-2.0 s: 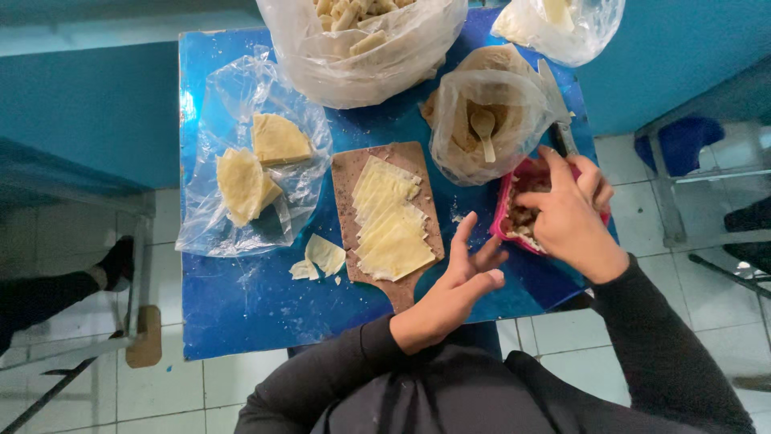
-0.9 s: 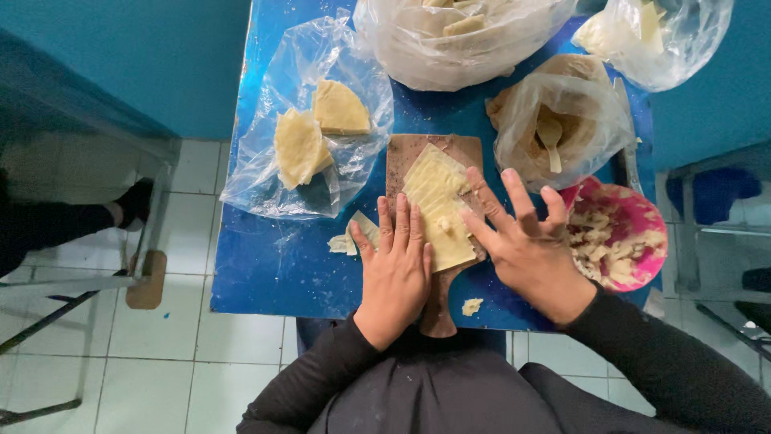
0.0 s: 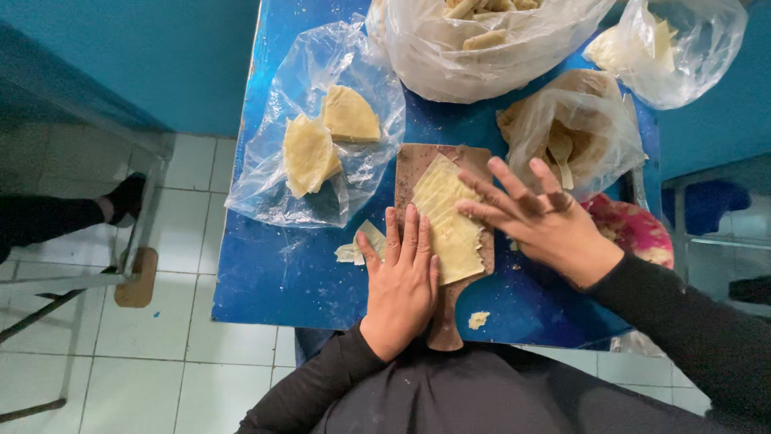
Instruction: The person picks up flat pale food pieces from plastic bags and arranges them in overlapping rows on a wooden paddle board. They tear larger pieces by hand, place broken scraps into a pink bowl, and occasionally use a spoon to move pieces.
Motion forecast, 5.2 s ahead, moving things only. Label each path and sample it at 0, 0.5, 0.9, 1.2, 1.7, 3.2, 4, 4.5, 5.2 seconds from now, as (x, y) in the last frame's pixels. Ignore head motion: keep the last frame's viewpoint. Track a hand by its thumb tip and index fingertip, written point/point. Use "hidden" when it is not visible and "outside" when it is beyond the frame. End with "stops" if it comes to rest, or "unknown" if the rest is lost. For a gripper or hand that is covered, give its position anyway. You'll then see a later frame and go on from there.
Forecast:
left hand: (435, 259)/(422, 218) (434, 258)/(422, 216) (439, 257)/(424, 213) (442, 238)/(429, 201) (435, 222)/(429, 190) (444, 229)/(431, 192) stops
right hand: (511, 210)/(455, 198) (496, 172)/(454, 151) (480, 198)/(447, 171) (476, 205)/(442, 166) (483, 203)/(451, 159) (496, 196)/(466, 170) (477, 181)/(446, 153) (490, 212)/(464, 176) (478, 194)/(452, 163)

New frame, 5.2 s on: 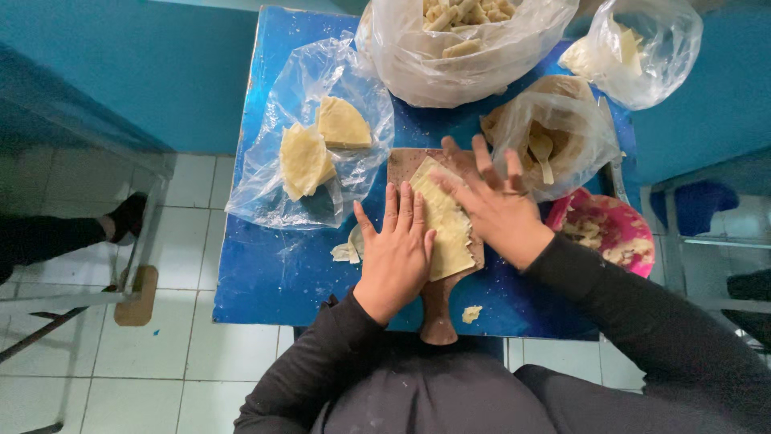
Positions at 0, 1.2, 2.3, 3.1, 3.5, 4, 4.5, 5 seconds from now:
pale plastic spoon: (543, 153) (543, 153) (569, 140) (562, 143) stops
torn pale wrapper scrap: (355, 241) (355, 241) (355, 241) (370, 253) (389, 239) (402, 252) (360, 240) (363, 252)
left hand: (432, 232)/(418, 194) (426, 251)/(415, 210) (370, 234)/(365, 206) (381, 255)/(364, 235) (385, 254)/(383, 250) (406, 266)/(407, 259) (359, 251)/(361, 244) (349, 243)/(354, 232)
right hand: (468, 196)/(441, 167) (470, 245)/(478, 238) (587, 141)/(585, 140) (430, 253)/(425, 226) (405, 266)/(399, 220) (423, 255)/(418, 249) (472, 252)/(453, 245) (450, 244)/(451, 238)

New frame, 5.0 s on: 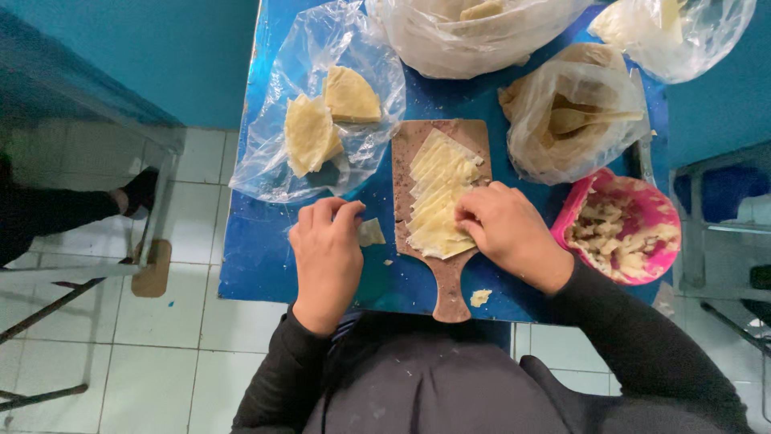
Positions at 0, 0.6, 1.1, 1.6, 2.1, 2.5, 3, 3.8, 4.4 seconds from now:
pale plastic spoon: (588, 118) (588, 118) (580, 121) (582, 126) (523, 194) (465, 241) (580, 134) stops
thin yellow pastry wrapper: (438, 228) (438, 228) (438, 228) (438, 228) (438, 228) (438, 228) (438, 228) (456, 233) (451, 232)
left hand: (357, 222)/(361, 211) (426, 260)/(438, 246) (419, 246)/(409, 234) (415, 246)/(409, 240) (419, 244)/(416, 227) (424, 246)/(417, 221) (437, 242)/(431, 217) (441, 251)/(444, 221) (436, 259)/(449, 244)
right hand: (461, 225)/(462, 219) (536, 176)/(549, 161) (603, 116)/(619, 115) (620, 118)/(612, 121) (576, 192)/(563, 191) (514, 277)/(492, 256) (597, 165)/(592, 155) (475, 248)/(481, 241) (473, 256)/(468, 240)

